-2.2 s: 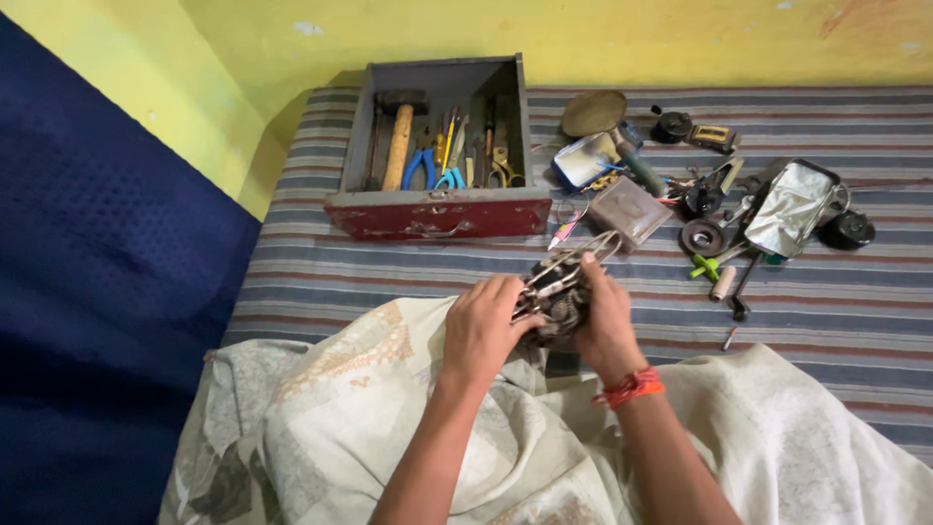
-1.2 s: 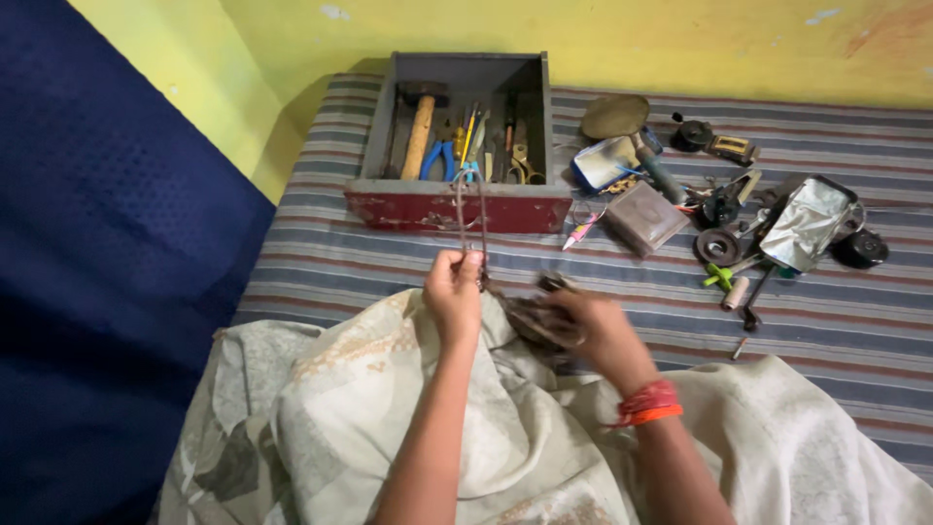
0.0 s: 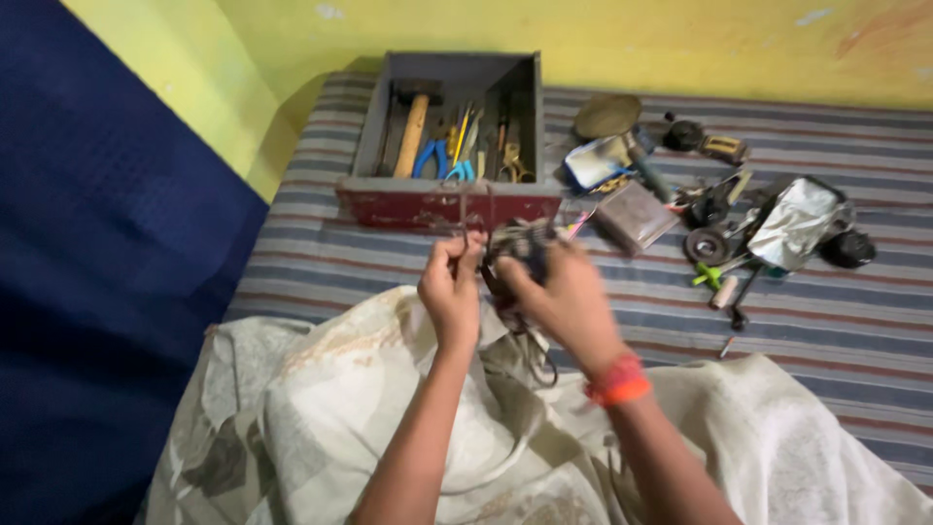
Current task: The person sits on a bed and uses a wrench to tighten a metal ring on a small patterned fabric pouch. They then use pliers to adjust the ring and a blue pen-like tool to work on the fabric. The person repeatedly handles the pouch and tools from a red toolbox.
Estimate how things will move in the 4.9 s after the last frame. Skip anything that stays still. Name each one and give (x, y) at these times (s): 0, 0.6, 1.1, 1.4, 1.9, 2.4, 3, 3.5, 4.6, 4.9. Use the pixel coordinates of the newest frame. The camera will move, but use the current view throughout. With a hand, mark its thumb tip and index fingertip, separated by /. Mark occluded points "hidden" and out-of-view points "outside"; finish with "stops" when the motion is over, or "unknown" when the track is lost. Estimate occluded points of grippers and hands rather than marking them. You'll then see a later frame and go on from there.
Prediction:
dark patterned cloth: (522, 262) (488, 295) (455, 359) (457, 218) (517, 178) (562, 183) (574, 175) (505, 227) (547, 283) (492, 285)
metal wire-loop tongs: (484, 262) (451, 268) (415, 252) (469, 355) (502, 319) (500, 299) (519, 311) (536, 340) (501, 262) (483, 255)
left hand: (470, 242)/(470, 251) (428, 248)/(432, 255) (404, 245)/(406, 250) (475, 258)/(455, 235) (513, 273)/(521, 261) (498, 262)/(506, 250) (516, 271)/(522, 266) (521, 284)/(528, 279) (504, 262)/(509, 248) (468, 261)/(494, 256)
right hand: (511, 275)/(534, 269) (503, 332)/(500, 292) (478, 398)/(485, 394) (485, 241)/(484, 183) (542, 182)/(542, 159) (552, 221)/(564, 199) (551, 200)/(577, 168) (515, 245)/(515, 229) (534, 296)/(537, 279) (502, 326)/(502, 287)

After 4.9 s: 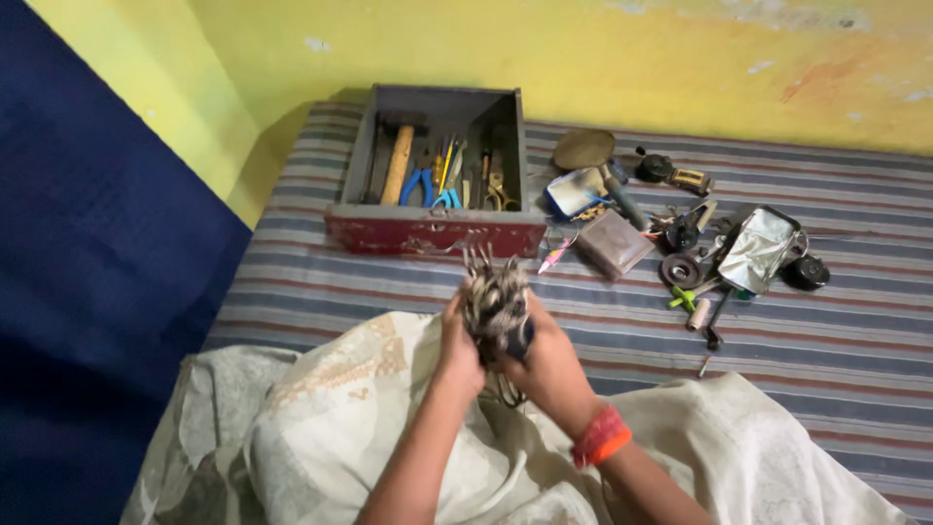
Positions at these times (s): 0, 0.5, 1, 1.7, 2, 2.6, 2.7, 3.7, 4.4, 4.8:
dark patterned cloth: (496, 306) (507, 257) (569, 279) (587, 228) (539, 247) (541, 250) (537, 244) (502, 333) (517, 303) (500, 323)
metal wire-loop tongs: (484, 277) (505, 374) (502, 331) (519, 290) (506, 320) (499, 324) (504, 324) (419, 273) (462, 258) (443, 251)
left hand: (470, 283)/(495, 279) (479, 284)/(500, 273) (487, 274)/(507, 287) (543, 300)/(516, 266) (542, 310)/(525, 299) (536, 311)/(512, 307) (541, 316)/(517, 307) (392, 269)/(416, 290) (442, 253)/(462, 250) (441, 264)/(464, 253)
right hand: (504, 347)/(505, 309) (493, 299)/(512, 261) (553, 292)/(549, 291) (566, 202)/(567, 212) (517, 244)/(530, 255) (509, 246)/(511, 246) (514, 233)/(514, 239) (512, 376)/(524, 334) (502, 328)/(521, 303) (485, 363)/(484, 325)

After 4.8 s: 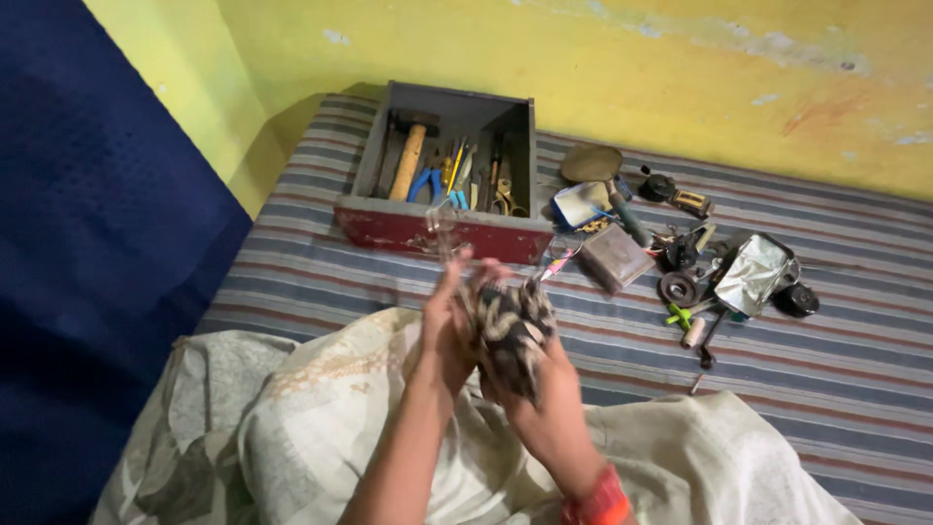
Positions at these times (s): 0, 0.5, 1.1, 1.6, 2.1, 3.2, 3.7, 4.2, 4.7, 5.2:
dark patterned cloth: (510, 332) (496, 254) (577, 201) (543, 233) (569, 294) (530, 340) (525, 341) stops
metal wire-loop tongs: (452, 255) (485, 297) (527, 352) (496, 314) (466, 276) (410, 138) (396, 152) (400, 154) (398, 172) (401, 157)
left hand: (450, 268)/(472, 258) (497, 280)/(520, 275) (512, 299)/(540, 296) (513, 313)/(508, 288) (490, 284)/(459, 259) (426, 160)/(405, 152) (400, 175)/(384, 160) (405, 173)/(392, 171) (404, 188)/(392, 185) (404, 182)/(391, 172)
right hand: (493, 372)/(495, 333) (496, 299)/(489, 249) (545, 238)/(564, 222) (507, 282)/(506, 244) (576, 277)/(585, 282) (538, 300)/(549, 330) (534, 305)/(546, 335) stops

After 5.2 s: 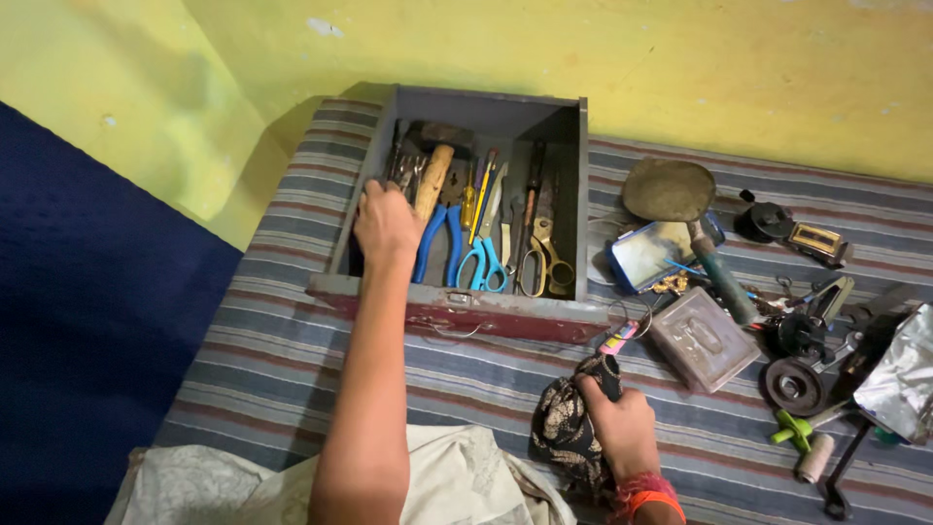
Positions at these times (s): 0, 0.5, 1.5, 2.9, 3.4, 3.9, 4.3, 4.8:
dark patterned cloth: (570, 427) (570, 421) (568, 424) (573, 403) (620, 433) (642, 482) (662, 467) (653, 455)
metal wire-loop tongs: (407, 175) (413, 209) (406, 181) (416, 197) stops
thin blue pen-like tool: (685, 268) (685, 268) (685, 268) hidden hidden hidden (720, 266) (712, 274)
left hand: (412, 209)/(394, 196) (423, 216)/(413, 209) (403, 207)/(390, 193) (552, 239)/(528, 207) (603, 322)/(573, 308) (728, 357)/(708, 325) (705, 280)/(713, 261) (679, 273)/(678, 277)
right hand: (584, 377)/(602, 412) (583, 376)/(602, 411) (584, 378)/(603, 415) (589, 363)/(609, 389) (665, 407)/(654, 414) (661, 415)/(657, 432) (684, 402)/(676, 427) (682, 398)/(678, 422)

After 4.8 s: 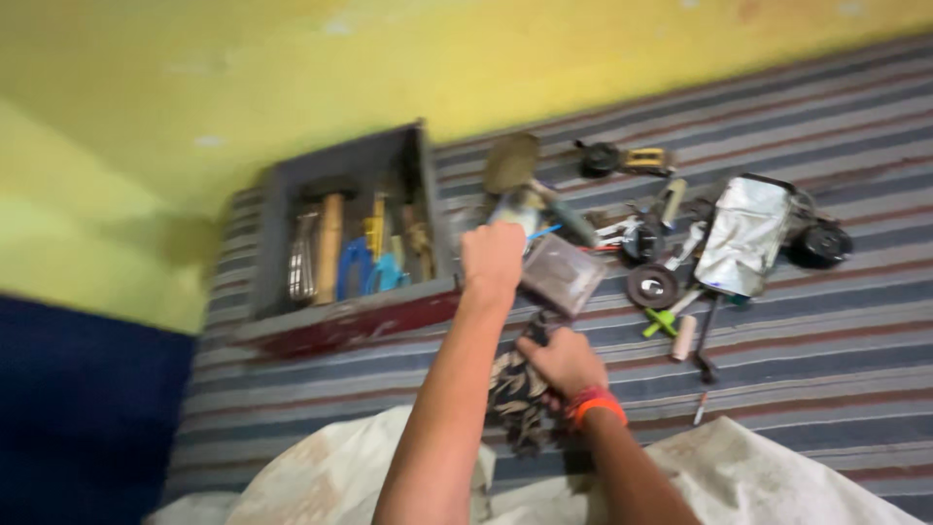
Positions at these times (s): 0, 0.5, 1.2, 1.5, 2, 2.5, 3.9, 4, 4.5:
dark patterned cloth: (516, 394) (519, 392) (507, 427) (506, 424) (502, 407) (518, 392) (447, 423) (452, 417) (578, 381)
thin blue pen-like tool: (541, 233) (506, 331) (475, 454) (466, 436) (466, 431) (478, 430) (429, 355) (450, 346) (441, 362)
left hand: (506, 242)/(509, 245) (472, 405)/(473, 403) (448, 485)/(452, 473) (435, 473)/(439, 463) (444, 459)/(446, 451) (453, 449)/(453, 443) (456, 461)/(451, 467) (464, 458)/(456, 469) (422, 439)/(417, 448)
right hand: (521, 340)/(535, 360) (545, 358)/(509, 368) (533, 400)/(525, 396) (520, 402)/(506, 394) (533, 380)/(516, 371) (559, 371)/(539, 363) (456, 416)/(446, 406) (460, 407)/(449, 392) (585, 353)/(578, 351)

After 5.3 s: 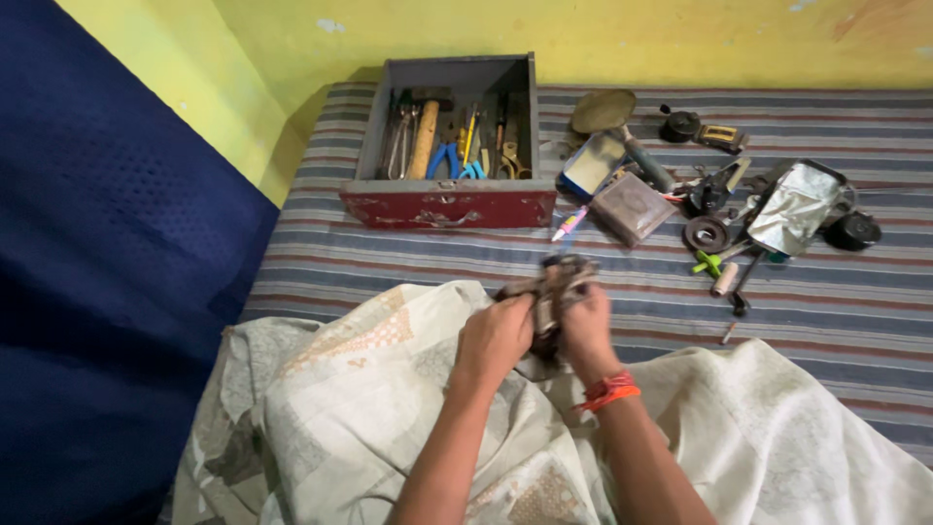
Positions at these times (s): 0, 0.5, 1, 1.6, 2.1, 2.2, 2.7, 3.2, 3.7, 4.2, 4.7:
dark patterned cloth: (554, 296) (629, 287) (560, 287) (645, 281) (543, 305) (530, 308) (556, 301) (629, 284) (601, 286) (547, 288) (534, 287)
thin blue pen-like tool: (525, 257) (518, 263) (532, 267) (549, 271) (544, 271) (543, 271) (538, 271) (571, 266) (573, 311) hidden hidden
left hand: (533, 307)/(531, 302) (488, 288)/(497, 281) (521, 310)/(522, 307) (526, 306)/(518, 313) (517, 286)/(514, 274) (510, 284)/(509, 282) (480, 278)/(483, 276) (533, 293)/(532, 297) (550, 321)/(543, 324) (531, 314)/(522, 315) (527, 315)/(521, 313)
right hand: (553, 276)/(551, 271) (626, 271)/(622, 265) (548, 281)/(544, 282) (667, 251)/(653, 251) (545, 319)/(536, 289) (543, 328)/(530, 293) (576, 272)/(566, 277) (662, 262)/(640, 261) (615, 271)/(608, 263) (559, 268)/(553, 262) (552, 278)/(549, 272)

